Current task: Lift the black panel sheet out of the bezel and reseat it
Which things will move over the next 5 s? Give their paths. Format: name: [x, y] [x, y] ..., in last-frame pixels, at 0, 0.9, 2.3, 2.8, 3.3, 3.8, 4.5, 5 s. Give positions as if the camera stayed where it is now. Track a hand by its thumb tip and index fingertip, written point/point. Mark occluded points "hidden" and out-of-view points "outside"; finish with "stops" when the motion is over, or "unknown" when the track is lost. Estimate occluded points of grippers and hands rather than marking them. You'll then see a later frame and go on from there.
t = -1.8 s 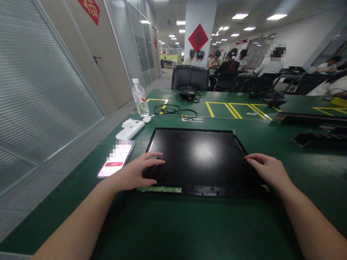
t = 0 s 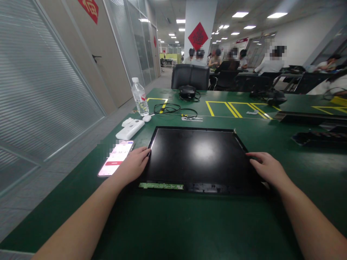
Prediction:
left hand: [149, 156]/[154, 152] [147, 156]/[152, 152] [147, 155]/[147, 152] [146, 153]/[150, 149] [146, 150]/[146, 143] [153, 154]/[148, 142] [155, 156]/[154, 147] [150, 150]/[152, 148]

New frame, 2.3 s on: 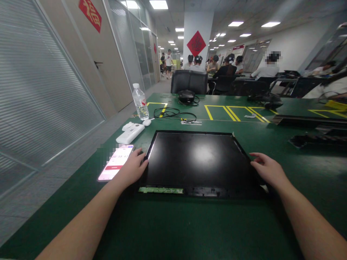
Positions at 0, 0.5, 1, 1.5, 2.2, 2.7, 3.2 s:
left hand: [147, 159]/[147, 156] [146, 156]/[150, 153] [146, 154]/[146, 147] [153, 158]/[148, 146] [154, 160]/[154, 151] [150, 154]/[152, 151] [158, 157]/[153, 150]

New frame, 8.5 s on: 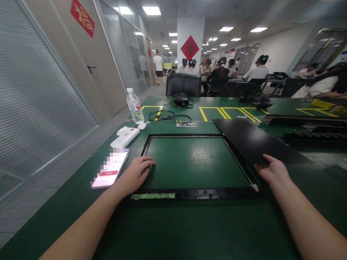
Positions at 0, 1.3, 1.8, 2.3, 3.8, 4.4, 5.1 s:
black panel sheet: [255, 139] hidden [202, 150] [186, 151] [184, 154] [187, 155] [188, 155]
left hand: [149, 168]/[155, 165] [144, 154]/[147, 151] [136, 153]/[141, 149] [126, 154]/[132, 146] [140, 157]/[143, 149] [145, 157]/[146, 149] [147, 158]/[148, 151]

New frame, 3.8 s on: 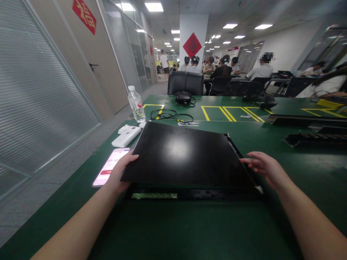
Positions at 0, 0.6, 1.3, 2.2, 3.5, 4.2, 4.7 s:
left hand: [141, 156]/[145, 148] [146, 156]/[148, 148] [148, 157]/[150, 149] stops
right hand: [249, 153]/[249, 155] [249, 154]/[249, 156] [247, 154]/[246, 158] [244, 156]/[242, 161] stops

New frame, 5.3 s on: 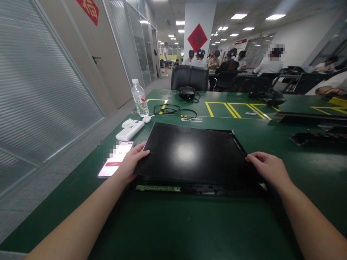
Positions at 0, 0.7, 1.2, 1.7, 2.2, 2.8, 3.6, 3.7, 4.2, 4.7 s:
left hand: [153, 152]/[155, 143] [153, 153]/[154, 144] [153, 153]/[154, 144] [152, 149]/[154, 142] [151, 148]/[151, 142] [152, 150]/[151, 144] [152, 155]/[152, 151] stops

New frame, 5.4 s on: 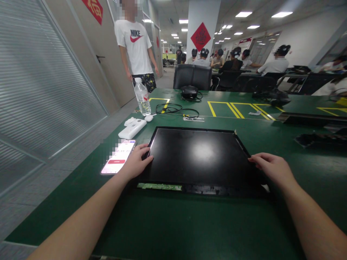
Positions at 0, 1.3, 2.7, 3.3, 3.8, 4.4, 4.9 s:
left hand: [153, 156]/[152, 152] [153, 155]/[153, 151] [156, 176]/[164, 163] [153, 181]/[153, 179] [154, 181]/[153, 180] [153, 181]/[153, 180] [156, 179]/[154, 178]

